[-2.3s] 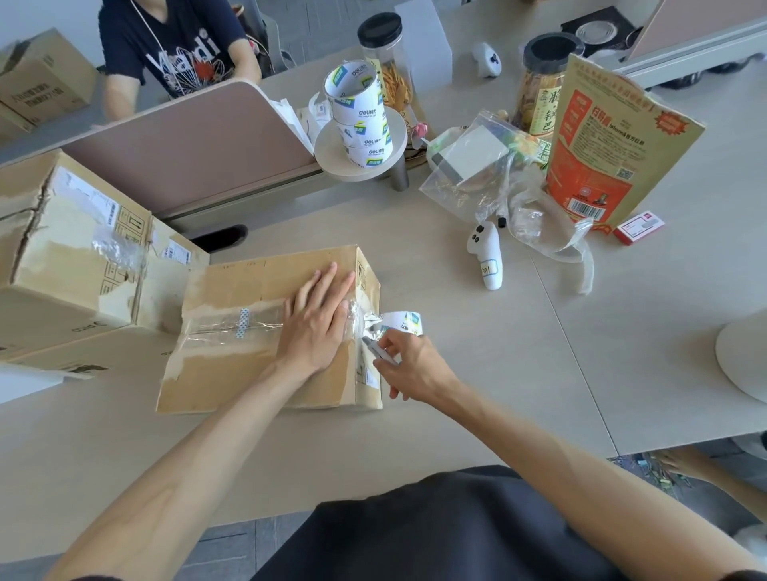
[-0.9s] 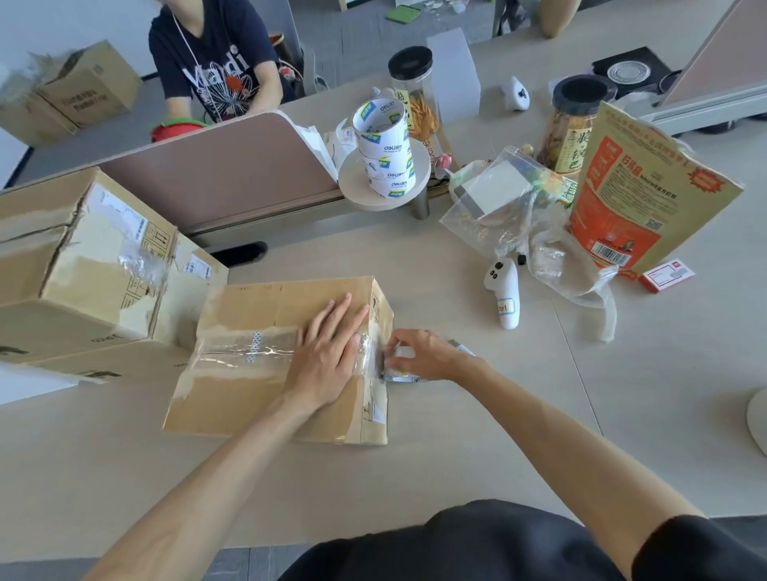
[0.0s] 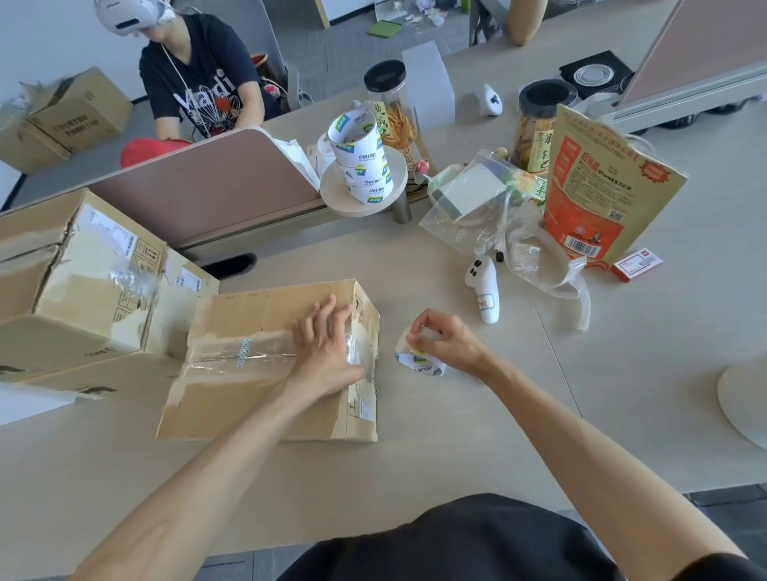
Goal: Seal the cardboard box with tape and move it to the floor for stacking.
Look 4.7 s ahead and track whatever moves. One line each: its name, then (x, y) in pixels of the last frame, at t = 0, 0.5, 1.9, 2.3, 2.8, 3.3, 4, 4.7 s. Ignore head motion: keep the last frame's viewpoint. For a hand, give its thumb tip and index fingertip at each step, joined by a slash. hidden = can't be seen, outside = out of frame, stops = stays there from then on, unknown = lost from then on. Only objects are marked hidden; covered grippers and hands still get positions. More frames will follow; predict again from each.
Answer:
roll of clear packing tape: (419, 356) (395, 345) (213, 219) (253, 211) (270, 208) (272, 203) stops
left hand: (356, 369)/(346, 308) (354, 339)/(348, 314) (183, 192)/(182, 200) (193, 126)/(188, 134) (233, 114)/(225, 123) (249, 118)/(231, 131) (200, 141)/(185, 121) (195, 362)/(200, 336)
right hand: (413, 339)/(417, 339) (389, 315)/(397, 317) (214, 196)/(214, 156) (248, 171)/(262, 157) (262, 170)/(282, 166) (269, 178)/(293, 167) (271, 191)/(281, 176) (288, 300)/(285, 293)

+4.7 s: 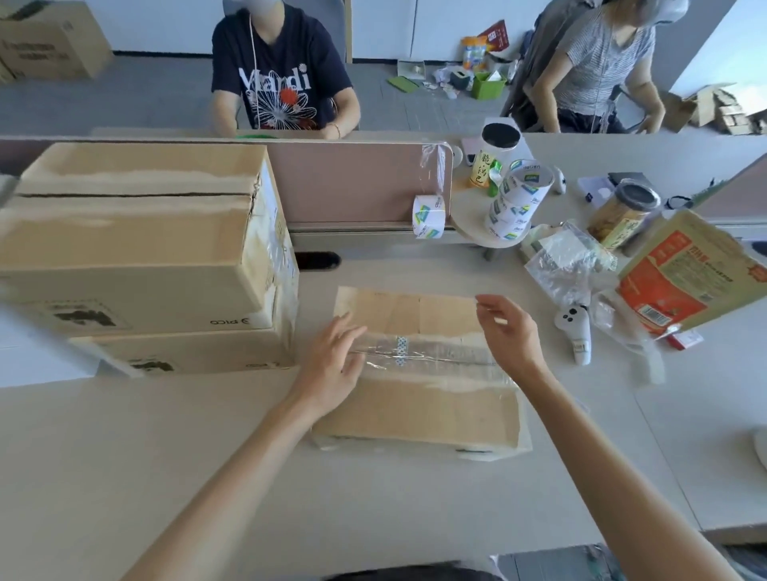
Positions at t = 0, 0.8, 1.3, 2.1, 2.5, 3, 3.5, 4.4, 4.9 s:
taped brown PICO cardboard box: (419, 374) (424, 394) (421, 376) (417, 450) (329, 575) outside hidden outside outside
left hand: (359, 352)/(363, 326) (358, 484)/(312, 435) (348, 465)/(329, 408) (355, 530)/(323, 478) outside unknown
right hand: (484, 309)/(477, 302) (495, 477)/(532, 419) (474, 459)/(487, 439) (498, 499)/(501, 476) (431, 576)/(427, 529) outside outside outside outside

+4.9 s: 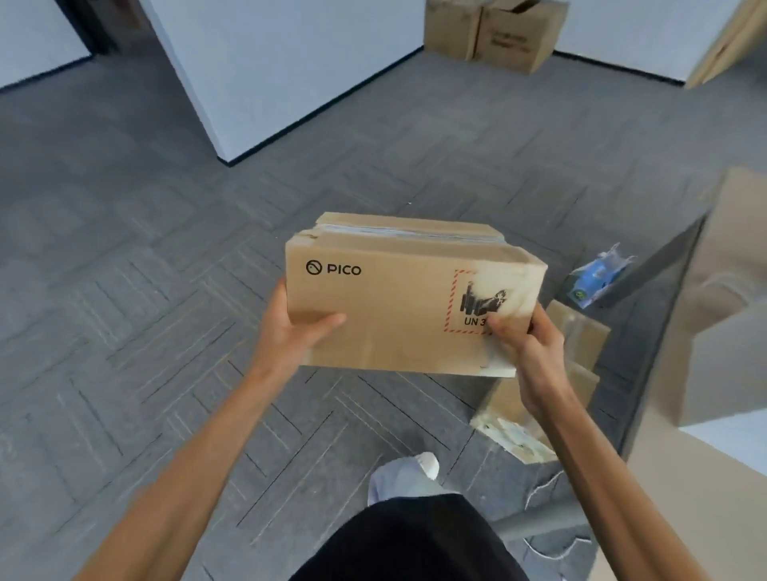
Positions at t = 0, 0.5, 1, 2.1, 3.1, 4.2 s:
taped brown PICO cardboard box: (412, 295) (491, 186) (526, 210) (549, 305) (543, 365) (538, 369)
left hand: (346, 318)/(315, 277) (438, 195)/(429, 164) (503, 188)/(527, 173) (548, 284)/(578, 288) (531, 334)/(560, 328) (524, 337)/(550, 328)
right hand: (490, 322)/(497, 303) (543, 241)/(558, 229) (524, 264)/(546, 263) (516, 325)/(525, 343) (507, 376)/(515, 385) (498, 380)/(503, 385)

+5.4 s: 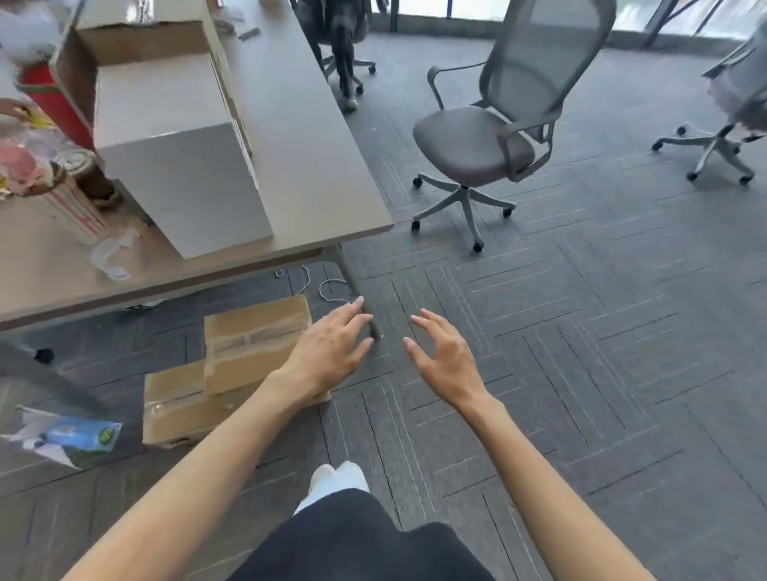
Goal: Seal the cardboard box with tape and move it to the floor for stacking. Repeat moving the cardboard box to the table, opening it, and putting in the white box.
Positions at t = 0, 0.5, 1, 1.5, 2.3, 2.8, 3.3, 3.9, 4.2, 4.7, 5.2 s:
untaped brown PICO cardboard box: (144, 30) (144, 30) (144, 30) (144, 30) (144, 30) (144, 30) (167, 36) outside (234, 6) (258, 30) (261, 14)
left hand: (370, 335)/(369, 310) (431, 205)/(427, 192) (416, 115)/(404, 125) (365, 73)/(346, 86) (260, 55)/(241, 61) (223, 35)/(200, 52) (217, 37)/(205, 31) outside (274, 2)/(263, 4) (282, 24)/(267, 24) outside
right hand: (406, 341)/(410, 317) (468, 214)/(468, 198) (444, 116)/(438, 107) (380, 68)/(367, 65) (260, 34)/(236, 20) (217, 13)/outside (215, 11)/outside outside outside outside outside

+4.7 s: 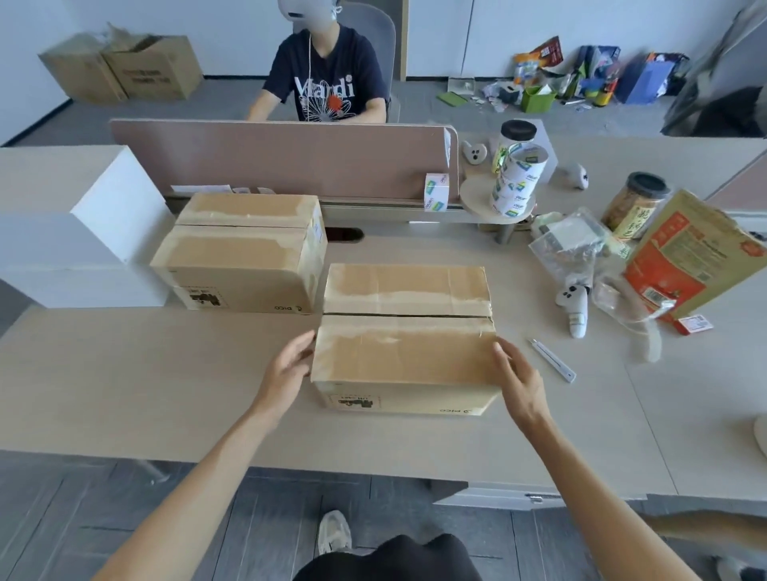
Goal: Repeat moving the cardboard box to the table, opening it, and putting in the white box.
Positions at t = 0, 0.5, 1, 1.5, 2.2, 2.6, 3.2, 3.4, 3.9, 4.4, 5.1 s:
untaped brown PICO cardboard box: (407, 340) (407, 340) (410, 351) (406, 361) (413, 345) (412, 347) (404, 340) (394, 342) (396, 336) (405, 329) (403, 332)
left hand: (313, 362)/(317, 332) (297, 310)/(315, 299) (341, 392)/(350, 363) (357, 367)/(360, 346) (357, 277)/(358, 248) (380, 305)/(387, 302) (364, 283)/(342, 291) (303, 288)/(282, 298) (322, 346)/(326, 331) (350, 339)/(354, 323) (325, 355)/(321, 313)
right hand: (495, 346)/(490, 340) (503, 309)/(483, 317) (467, 381)/(462, 373) (461, 365)/(454, 351) (443, 283)/(453, 251) (426, 280)/(455, 255) (417, 320)/(423, 272) (421, 334)/(415, 310) (442, 289)/(440, 289) (529, 311)/(526, 292) (505, 337)/(500, 324)

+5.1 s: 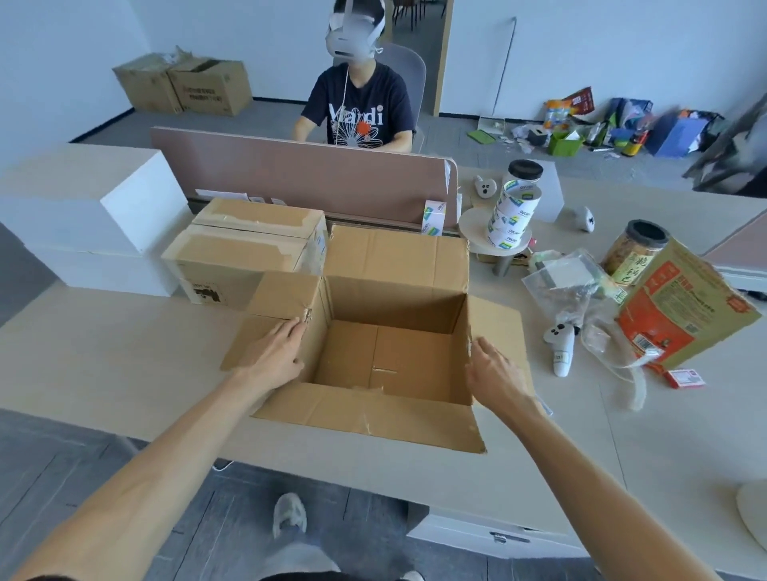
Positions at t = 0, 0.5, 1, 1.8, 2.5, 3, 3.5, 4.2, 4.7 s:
white box: (86, 200) (86, 200) (86, 200) (86, 200) (90, 193) (65, 142) (198, 231) (382, 305) (391, 300)
left hand: (299, 356)/(303, 316) (206, 353)/(205, 329) (26, 330)/(20, 297) outside (5, 208)/(7, 181) outside (96, 235)/(106, 185) (297, 306)/(298, 277) (318, 309)/(306, 287)
right hand: (474, 360)/(473, 348) (283, 338)/(287, 323) (105, 314)/(115, 294) (95, 227)/(123, 195) (85, 216)/(101, 200) (53, 191)/(58, 167) (171, 304)/(186, 272) (411, 358)/(432, 333) (437, 324)/(458, 302)

